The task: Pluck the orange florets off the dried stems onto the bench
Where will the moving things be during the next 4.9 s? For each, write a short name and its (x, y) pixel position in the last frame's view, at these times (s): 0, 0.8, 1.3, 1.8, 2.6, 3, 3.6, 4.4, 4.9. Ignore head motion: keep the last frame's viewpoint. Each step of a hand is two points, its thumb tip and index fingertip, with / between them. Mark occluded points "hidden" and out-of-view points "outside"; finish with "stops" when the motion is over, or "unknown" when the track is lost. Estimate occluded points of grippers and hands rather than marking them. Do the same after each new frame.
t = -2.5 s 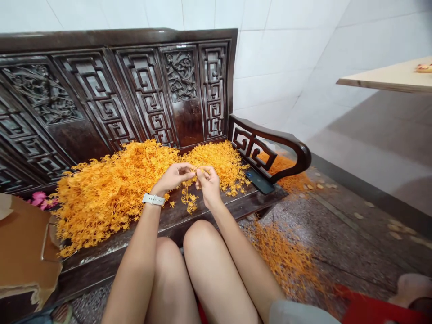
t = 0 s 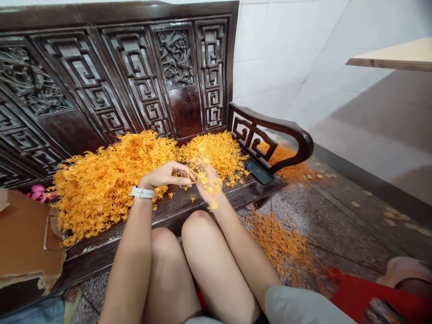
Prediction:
stem with orange florets: (201, 176) (174, 153) (163, 156) (165, 159) (185, 167) (186, 158) (184, 148) (185, 152) (172, 156)
left hand: (192, 183)/(194, 183) (180, 150)/(174, 148) (158, 138)/(156, 143) (152, 133)/(151, 144) (194, 171)/(190, 169) (193, 164)/(187, 165) (191, 154)/(188, 152) (197, 150)/(190, 156) (182, 147)/(174, 156)
right hand: (199, 160)/(197, 157) (181, 172)/(185, 172) (171, 190)/(179, 192) (174, 178)/(180, 163) (201, 159)/(201, 167) (195, 160)/(196, 160) (190, 150)/(192, 145) (194, 154)/(198, 159) (169, 239)/(176, 245)

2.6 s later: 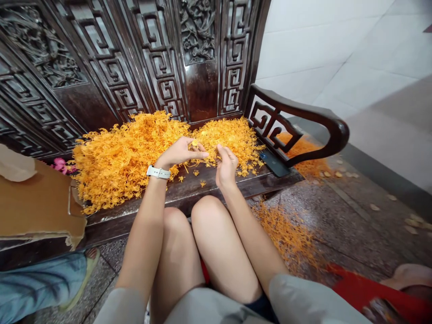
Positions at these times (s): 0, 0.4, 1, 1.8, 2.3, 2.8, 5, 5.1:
stem with orange florets: (201, 151) (203, 142) (202, 131) (202, 135) (187, 140) (184, 135) (176, 140) (176, 140)
left hand: (211, 156)/(205, 154) (211, 149)/(203, 150) (209, 138)/(206, 136) (216, 134)/(207, 140) (198, 131)/(189, 139) (194, 127)/(188, 132) (188, 140)/(180, 141) (190, 141)/(183, 140)
right hand: (219, 144)/(217, 153) (212, 145)/(213, 145) (208, 133)/(210, 129) (211, 139)/(215, 144) (187, 220)/(193, 226) (205, 135)/(205, 133) (215, 195)/(210, 202) (211, 150)/(201, 162)

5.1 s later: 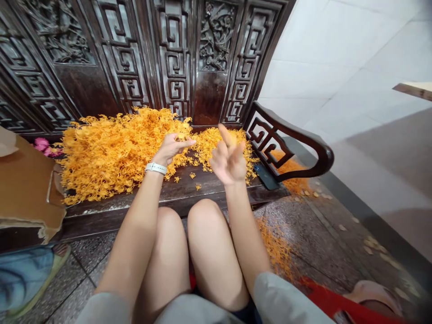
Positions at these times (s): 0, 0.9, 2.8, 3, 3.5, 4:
stem with orange florets: (182, 140) hidden (191, 134) (193, 144) (190, 151) (182, 150)
right hand: (223, 156)/(209, 166) (218, 188)/(208, 187) (203, 144)/(201, 145) (213, 143)/(212, 145) (203, 210)/(206, 214) (243, 143)/(232, 138)

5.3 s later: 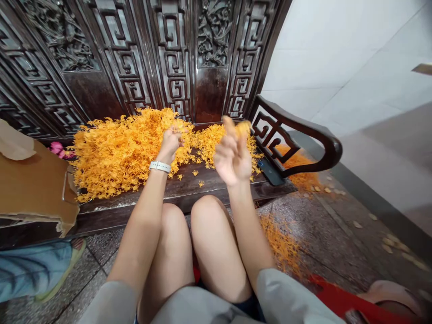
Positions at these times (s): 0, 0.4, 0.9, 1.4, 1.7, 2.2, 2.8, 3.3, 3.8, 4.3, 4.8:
stem with orange florets: (182, 140) (200, 153) (207, 152) (208, 147) (205, 148) (183, 136) (198, 161) (197, 165) (198, 166) (190, 163) (192, 154)
left hand: (184, 136)/(183, 129) (208, 149)/(208, 148) (219, 136)/(207, 144) (222, 137)/(210, 145) (211, 133)/(202, 142) (192, 130)/(189, 136) (207, 152)/(199, 154) (205, 155)/(200, 157) (212, 156)/(208, 157) (189, 121)/(184, 139) (192, 121)/(193, 129)

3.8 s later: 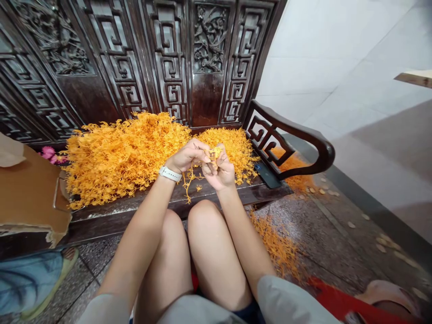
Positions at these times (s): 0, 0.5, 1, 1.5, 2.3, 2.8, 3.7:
stem with orange florets: (196, 171) (188, 168) (189, 158) (194, 152) (285, 166) hidden hidden
left hand: (210, 160)/(205, 162) (186, 126)/(181, 143) (189, 125)/(190, 133) (184, 122)/(192, 127) (211, 165)/(208, 165) (198, 161)/(198, 165) (178, 156)/(162, 144)
right hand: (213, 154)/(218, 155) (261, 178)/(244, 175) (219, 148)/(218, 145) (206, 151)/(203, 153) (293, 184)/(293, 184) (246, 236)/(249, 235) unknown

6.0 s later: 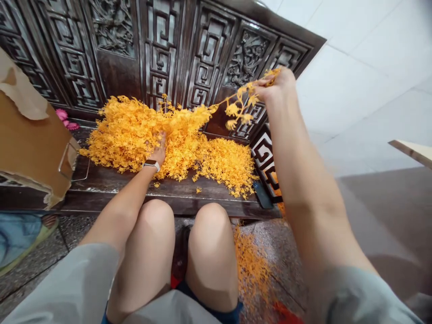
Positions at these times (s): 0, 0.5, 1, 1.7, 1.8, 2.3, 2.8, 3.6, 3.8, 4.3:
stem with orange florets: (238, 101) (353, 74) (340, 157) (211, 164) (208, 165) (204, 162) (205, 167) (203, 163) (203, 163) (202, 168)
right hand: (272, 75)/(276, 74) outside (419, 91)/(383, 125) (226, 142)/(225, 145) (225, 143)/(223, 145) (212, 148)/(217, 149) (226, 140)/(229, 144) (223, 139)/(217, 144) (223, 138)/(219, 143) (216, 173)/(218, 169)

